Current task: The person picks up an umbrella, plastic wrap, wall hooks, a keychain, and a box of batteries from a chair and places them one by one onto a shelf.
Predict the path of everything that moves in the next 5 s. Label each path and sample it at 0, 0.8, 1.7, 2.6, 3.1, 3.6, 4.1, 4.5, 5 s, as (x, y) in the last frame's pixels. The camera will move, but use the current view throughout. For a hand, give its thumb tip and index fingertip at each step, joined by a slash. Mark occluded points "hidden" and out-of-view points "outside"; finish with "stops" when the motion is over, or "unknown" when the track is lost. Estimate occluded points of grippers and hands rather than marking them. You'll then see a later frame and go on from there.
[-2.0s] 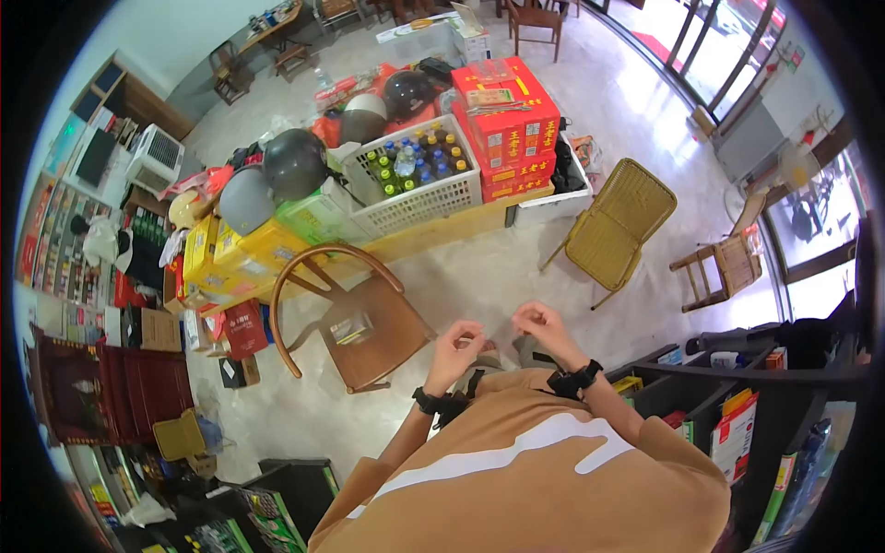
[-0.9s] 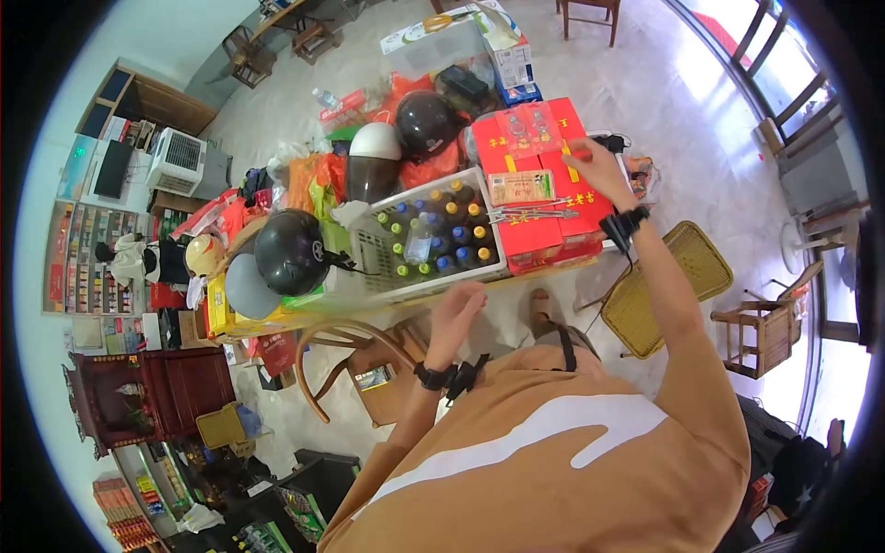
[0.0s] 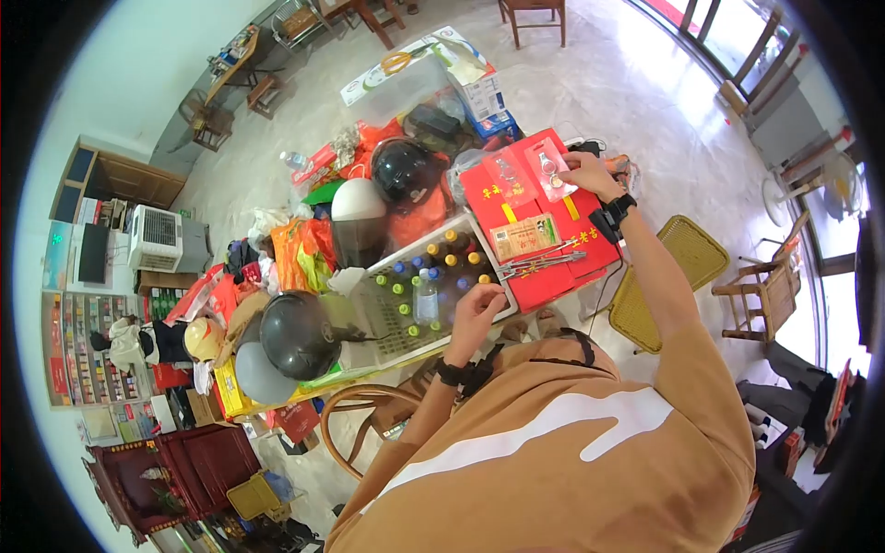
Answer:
red carded keychain pack: (550, 170) (516, 297) (615, 472) outside outside outside outside outside hidden
left hand: (503, 299)/(503, 291) (501, 303)/(506, 302) (605, 461)/(606, 454) outside outside outside outside outside unknown
right hand: (558, 177)/(557, 160) (527, 312)/(527, 290) (612, 491)/(615, 484) outside outside outside outside outside unknown

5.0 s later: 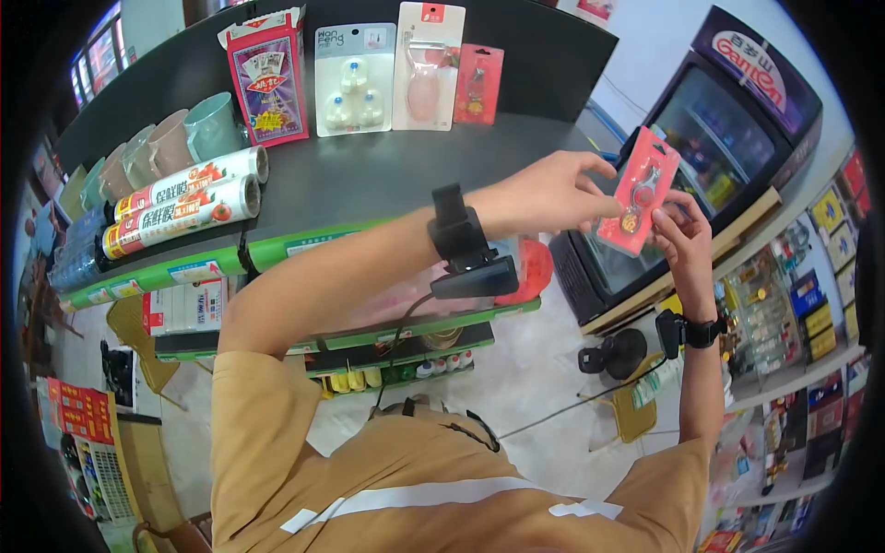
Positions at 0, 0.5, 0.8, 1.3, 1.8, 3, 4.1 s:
red carded keychain pack: (640, 191) (563, 87) (541, 79) (529, 84) (529, 87) (544, 87) hidden
left hand: (620, 211)/(607, 188) (569, 120)/(555, 99) (550, 112)/(534, 91) (533, 106)/(509, 96) (535, 123)/(509, 99) (560, 281)/(567, 262) (349, 505)/(360, 501)
right hand: (659, 211)/(657, 195) (576, 100)/(575, 96) (553, 88)/(553, 84) (540, 94)/(538, 87) (541, 95)/(538, 89) (564, 370)/(528, 348) (283, 519)/(290, 511)

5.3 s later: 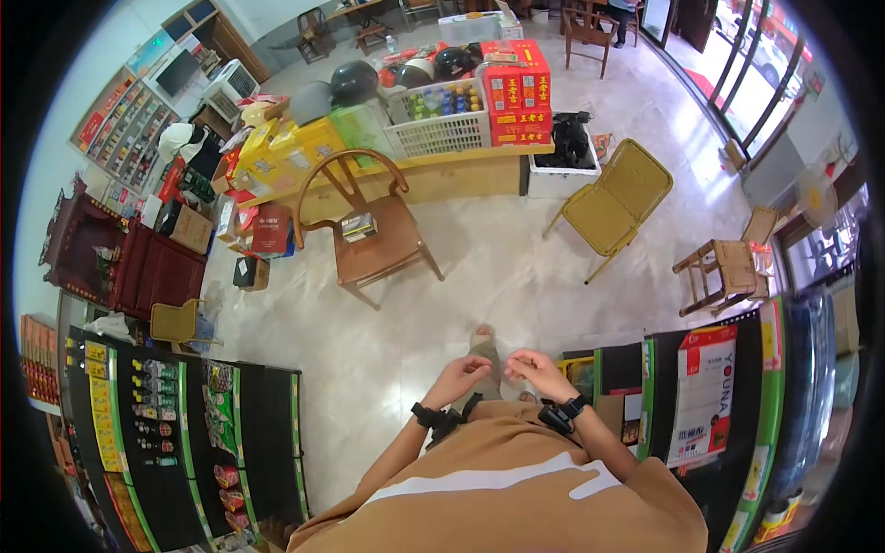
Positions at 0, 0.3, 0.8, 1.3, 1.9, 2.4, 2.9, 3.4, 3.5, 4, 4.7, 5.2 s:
red carded keychain pack: hidden hidden (504, 46) (504, 46) (504, 46) (504, 46) (503, 47) (503, 48) (502, 47) (516, 46) (551, 105) (552, 214)
left hand: (488, 370)/(489, 366) (453, 284)/(456, 282) (477, 204)/(482, 205) (493, 119)/(494, 123) (478, 63)/(481, 65) (485, 39)/(489, 43) (492, 44)/(496, 47) (494, 44)/(496, 46) (492, 42)/(495, 44) (504, 39)/(508, 43) (542, 97)/(545, 103) (551, 194)/(554, 203)
right hand: (512, 362)/(507, 363) (491, 269)/(488, 273) (504, 198)/(502, 202) (527, 120)/(524, 124) (516, 47)/(515, 49) (508, 43)/(513, 45) (505, 46)/(511, 48) (509, 45)/(512, 48) (508, 44)/(510, 46) (522, 45)/(523, 48) (549, 103)/(553, 107) (529, 210)/(540, 219)

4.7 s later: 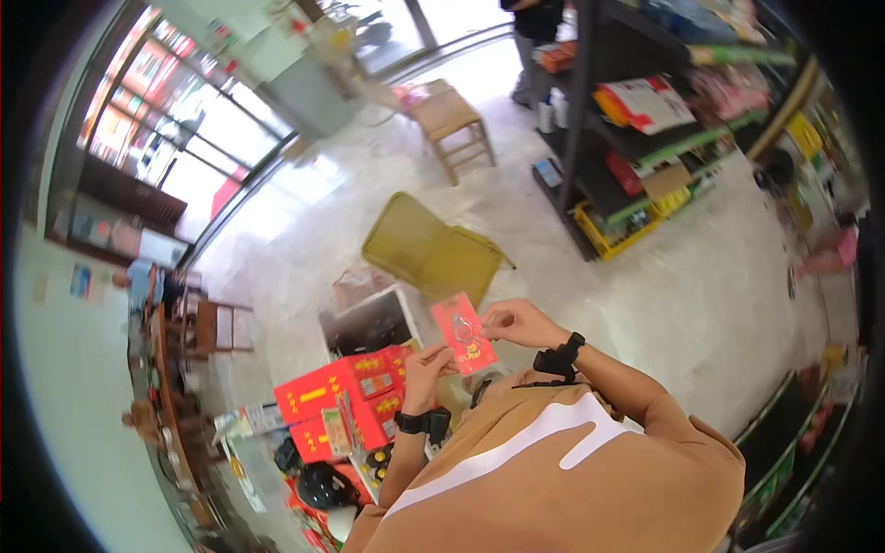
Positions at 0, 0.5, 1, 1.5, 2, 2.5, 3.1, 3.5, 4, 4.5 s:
red carded keychain pack: (463, 333) (648, 275) (722, 281) (777, 225) (795, 232) (817, 219) (808, 167) (812, 115) hidden (766, 17)
left hand: (449, 351)/(452, 345) (631, 283)/(629, 280) (712, 274)/(711, 276) (768, 220)/(765, 223) (790, 226)/(787, 229) (814, 215)/(812, 217) (804, 166)/(801, 168) (809, 114)/(808, 112) unknown
right hand: (486, 332)/(483, 326) (667, 295)/(662, 283) (728, 299)/(727, 292) (783, 239)/(781, 235) (799, 244)/(797, 241) (818, 231)/(818, 228) (813, 176)/(812, 174) (814, 127)/(813, 125) unknown

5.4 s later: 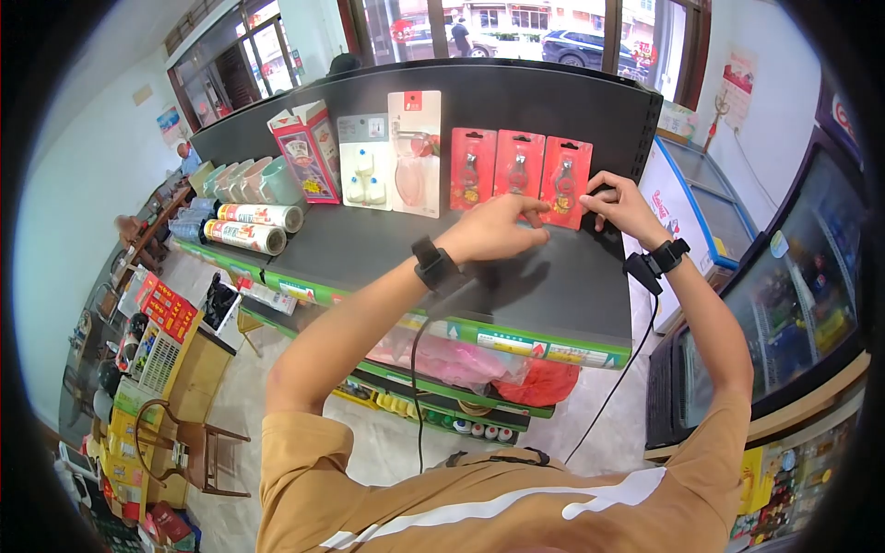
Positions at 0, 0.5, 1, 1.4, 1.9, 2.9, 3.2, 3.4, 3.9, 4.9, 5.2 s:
left hand: (544, 237)/(544, 209) (540, 246)/(537, 220) (513, 435)/(529, 419) (508, 435)/(514, 425) (468, 436)/(471, 429) (256, 494)/(259, 489) (232, 469)/(235, 465) (215, 450)/(218, 446) (182, 417)/(186, 415) (146, 372)/(149, 371) (143, 355)/(146, 354)
right hand: (584, 197)/(588, 197) (584, 208)/(586, 200) (651, 320)/(649, 323) (602, 420)/(599, 421) (484, 480)/(476, 476) (266, 494)/(267, 494) (238, 471)/(240, 472) (221, 449)/(223, 450) (180, 405)/(182, 407) (143, 368)/(145, 369) (141, 349)/(143, 351)

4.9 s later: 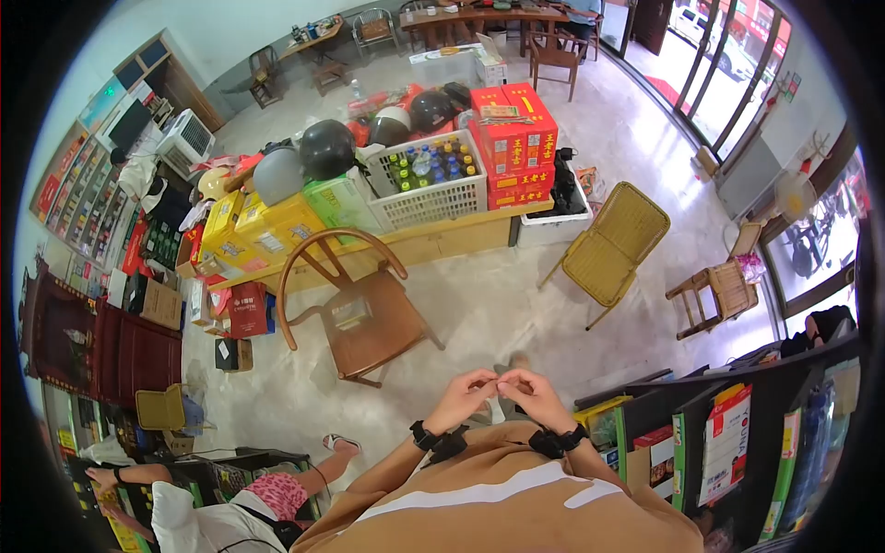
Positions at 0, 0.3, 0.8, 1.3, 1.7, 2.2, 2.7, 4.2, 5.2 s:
flat orange and green packet: (499, 112) (499, 112) (499, 112) (499, 112) (499, 112) (498, 111) (493, 112) (607, 281) (597, 511)
left hand: (495, 385)/(501, 383) (496, 309)/(501, 306) (497, 204)/(499, 206) (484, 140)/(486, 144) (469, 115)/(471, 119) (476, 111)/(476, 117) (476, 112)/(478, 118) (603, 252)/(601, 257) (624, 491)/(619, 492)
right hand: (503, 386)/(500, 384) (507, 303)/(502, 302) (536, 209)/(529, 205) (552, 185)/(549, 182) (529, 111)/(529, 108) (516, 108)/(519, 112) (512, 106)/(514, 110) (602, 309)/(604, 310) (572, 523)/(574, 523)

